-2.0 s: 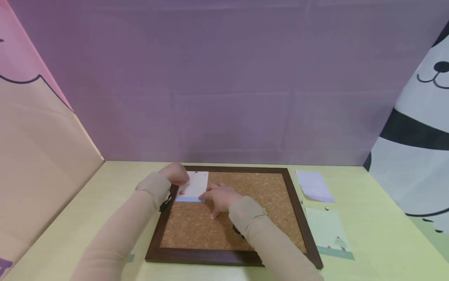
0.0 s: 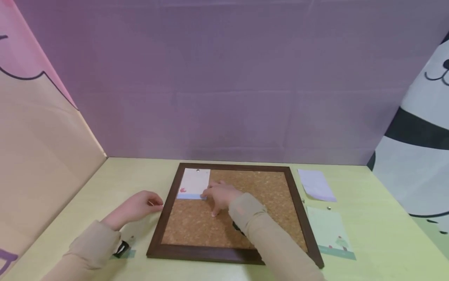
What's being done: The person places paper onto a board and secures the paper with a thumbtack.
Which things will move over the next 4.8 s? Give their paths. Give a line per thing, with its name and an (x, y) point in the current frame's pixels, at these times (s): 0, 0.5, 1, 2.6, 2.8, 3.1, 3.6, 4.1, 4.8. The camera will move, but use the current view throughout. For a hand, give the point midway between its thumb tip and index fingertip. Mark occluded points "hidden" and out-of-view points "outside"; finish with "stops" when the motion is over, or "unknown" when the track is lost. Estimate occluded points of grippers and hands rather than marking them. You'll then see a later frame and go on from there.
left hand: (164, 208) (141, 211) (133, 213) unknown

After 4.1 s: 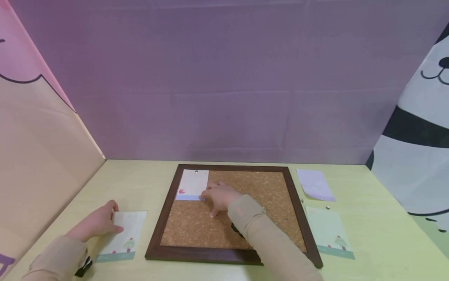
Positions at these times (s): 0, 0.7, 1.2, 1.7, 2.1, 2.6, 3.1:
green notepaper with tree print: (123, 236) (122, 235) (128, 225) (130, 222) (129, 218) (131, 215) (146, 213)
left hand: (122, 220) (119, 218) (119, 215) (118, 211) (117, 210) (120, 206) (136, 203)

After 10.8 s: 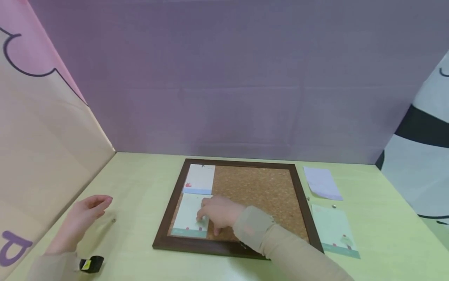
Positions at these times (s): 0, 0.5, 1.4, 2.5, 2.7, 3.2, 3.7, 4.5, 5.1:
left hand: (113, 198) (118, 204) (129, 213) (119, 222) stops

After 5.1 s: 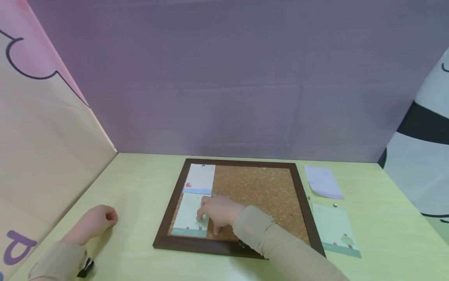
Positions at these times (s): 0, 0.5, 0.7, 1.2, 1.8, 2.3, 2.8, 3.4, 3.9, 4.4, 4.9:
small metal thumbtack: (116, 221) (121, 216) (126, 212) (138, 210) (161, 207) (175, 203) (183, 199) (190, 197) (195, 198) (196, 197) (198, 196)
left hand: (117, 222) (122, 218) (127, 213) (141, 210) (163, 207) (177, 203) (185, 199) (191, 198) (195, 199) (198, 198) (199, 196)

